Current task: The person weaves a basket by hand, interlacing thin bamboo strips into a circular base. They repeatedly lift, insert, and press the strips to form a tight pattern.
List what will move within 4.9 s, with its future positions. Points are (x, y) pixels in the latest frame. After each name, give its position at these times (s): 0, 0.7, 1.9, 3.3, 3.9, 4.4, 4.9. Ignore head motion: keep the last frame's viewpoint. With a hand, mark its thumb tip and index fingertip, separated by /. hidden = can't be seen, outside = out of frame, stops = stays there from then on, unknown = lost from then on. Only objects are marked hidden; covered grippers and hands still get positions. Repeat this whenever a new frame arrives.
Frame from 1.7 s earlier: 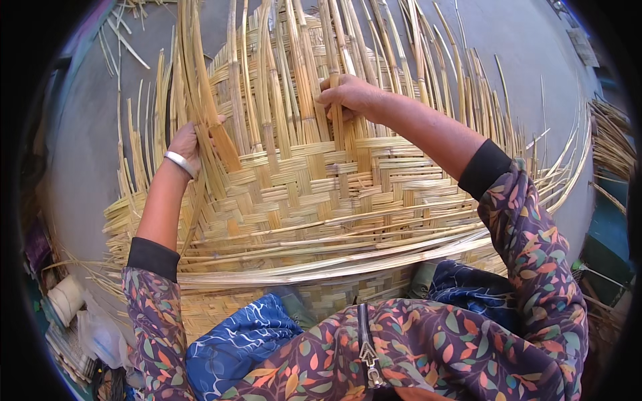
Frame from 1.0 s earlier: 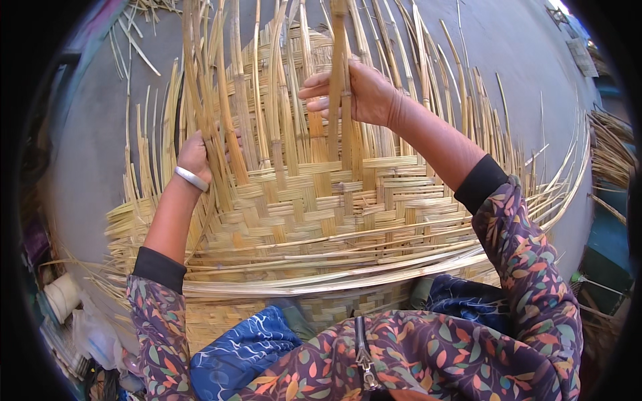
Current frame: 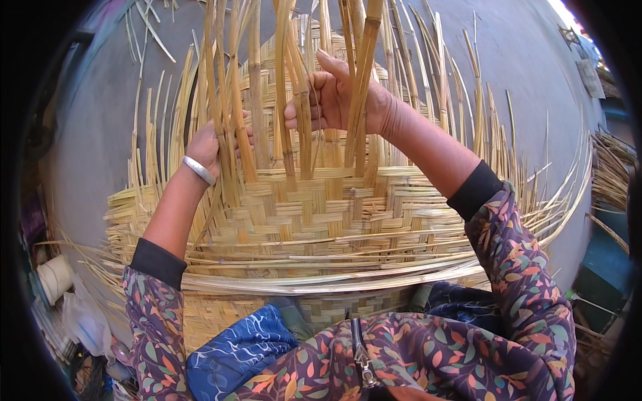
short bundle of flat bamboo strips: hidden hidden (439, 125) (417, 150) (431, 165) stops
left hand: (228, 113)/(244, 115) (233, 116)/(246, 117) (205, 141)/(202, 146) (212, 151)/(201, 156) (217, 166)/(207, 169) (234, 175)/(229, 162) (276, 169)/(277, 161)
right hand: (323, 53)/(291, 92) (319, 46)/(279, 82) (409, 115)/(394, 118) (399, 145)/(397, 150) (379, 157)/(393, 160) (380, 161)/(393, 162) (379, 165)/(389, 163)

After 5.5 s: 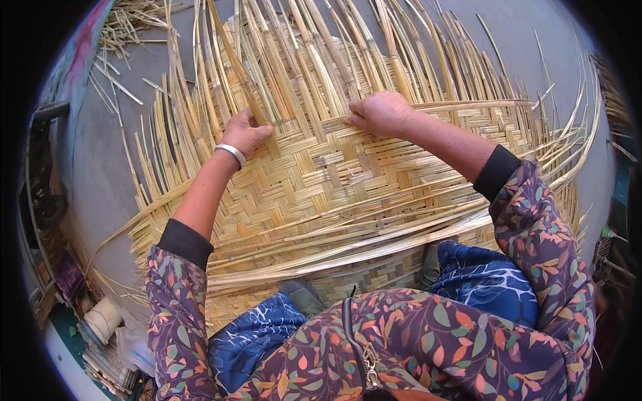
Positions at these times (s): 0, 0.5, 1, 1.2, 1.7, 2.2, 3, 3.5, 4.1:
short bundle of flat bamboo strips: (413, 107) (411, 109) (420, 102) (423, 104) (432, 106) (371, 67) (345, 70) (382, 63) (383, 43)
left hand: (270, 127)/(266, 117) (269, 129)/(269, 124) (266, 131)/(252, 121) (260, 128)/(240, 118) (347, 127)/(333, 124) (341, 115)/(329, 126) (336, 117)/(329, 131) (347, 122)/(338, 124) (346, 121)/(338, 126)
right hand: (350, 121)/(363, 117) (347, 122)/(363, 118) (358, 120)/(365, 116) (388, 117)/(389, 113) (413, 114)/(404, 111) (383, 80)/(381, 77) (359, 42)/(362, 42) (410, 57)/(404, 57) (392, 60)/(398, 51)

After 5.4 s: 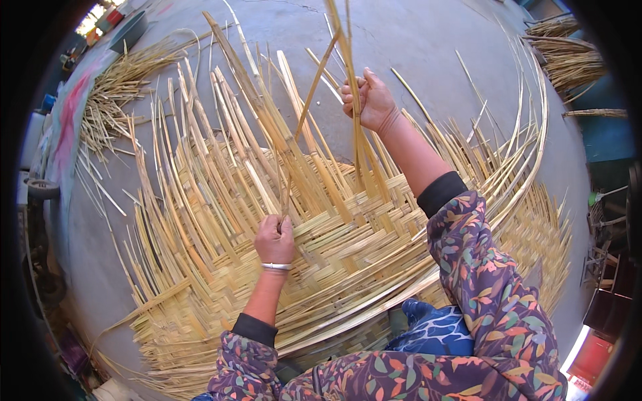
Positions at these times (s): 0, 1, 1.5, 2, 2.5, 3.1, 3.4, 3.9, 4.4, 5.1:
short bundle of flat bamboo strips: (304, 115) (341, 134) (361, 153) (357, 156) (350, 154) (351, 151) (347, 144) (346, 136) (338, 155) (338, 157)
right hand: (363, 69)/(349, 82) (357, 99)/(357, 100) (385, 127)/(381, 128) (408, 130)/(402, 131) (393, 142)/(390, 139) (382, 145)/(381, 139) (378, 129)/(376, 127) (404, 99)/(403, 100) (401, 105)/(390, 102) (386, 126)/(377, 120)

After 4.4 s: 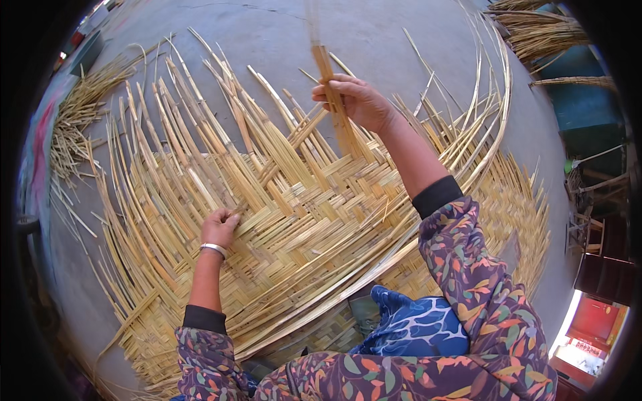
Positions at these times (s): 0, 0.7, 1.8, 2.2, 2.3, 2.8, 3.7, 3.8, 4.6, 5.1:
short bundle of flat bamboo strips: (286, 148) (286, 150) (301, 172) (300, 171) (303, 168) (309, 165) (340, 145) (344, 144) (355, 136) (354, 130)
left hand: (238, 215)/(235, 219) (235, 215)/(234, 217) (235, 214)/(232, 218) (235, 213)/(230, 214) (242, 213)/(234, 210) (281, 209)/(267, 187) (338, 155)/(339, 136) (340, 151)/(342, 134) (354, 145)/(341, 148) (354, 138)/(340, 143)
right hand: (336, 86)/(325, 85) (331, 112)/(322, 107) (353, 144)/(351, 145) (349, 142)/(347, 142) (348, 141)/(346, 140) (348, 142)/(352, 140) (357, 143)/(355, 137) (358, 143)/(355, 138) (371, 134)/(364, 128) (341, 96)/(340, 104)

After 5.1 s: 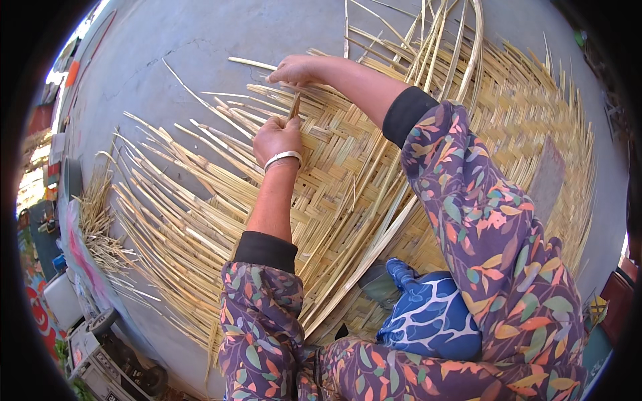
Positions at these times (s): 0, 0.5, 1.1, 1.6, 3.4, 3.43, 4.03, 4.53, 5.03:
short bundle of flat bamboo strips: (294, 110) (285, 110) (283, 119) (269, 123) (280, 152) stops
left hand: (298, 120)/(289, 132) (289, 121)/(282, 133) (286, 123)/(280, 137) (282, 123)/(278, 139) (319, 150)/(281, 139) (322, 149)/(281, 139) (293, 150)/(268, 141) (304, 155)/(287, 141) (298, 145)/(276, 136)
right hand: (264, 84)/(276, 86) (247, 84)/(259, 94) (257, 105)/(260, 104) (264, 85)/(269, 86) (283, 120)/(273, 114) (283, 121)/(273, 115) (277, 123)/(263, 114) (287, 97)/(277, 82) (327, 142)/(317, 134)

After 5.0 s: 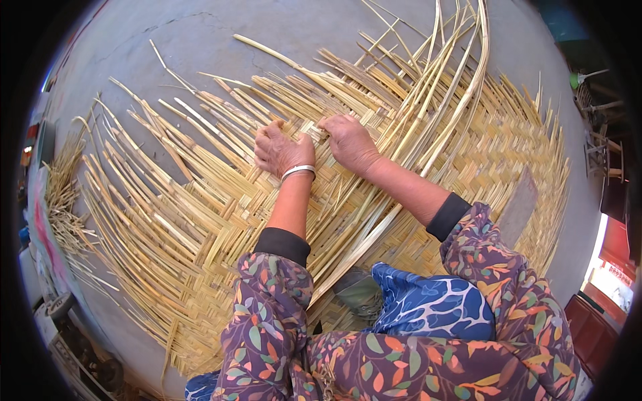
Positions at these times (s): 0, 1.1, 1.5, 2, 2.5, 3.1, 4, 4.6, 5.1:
long tapered bundle of bamboo strips: (171, 343) (171, 343) (173, 347) (171, 354) (170, 378) outside outside outside outside
left hand: (299, 135)/(278, 123) (182, 318)/(185, 315) (171, 325)/(175, 319) (169, 343)/(169, 338) (168, 383)/(163, 379) outside outside (172, 399)/(171, 388) (153, 389)/(150, 382)
right hand: (332, 135)/(322, 125) (332, 149)/(329, 132) (226, 265)/(216, 263) (235, 273)/(218, 273) (234, 273)/(217, 273) outside (134, 365)/(140, 376) (129, 378)/(137, 378) outside

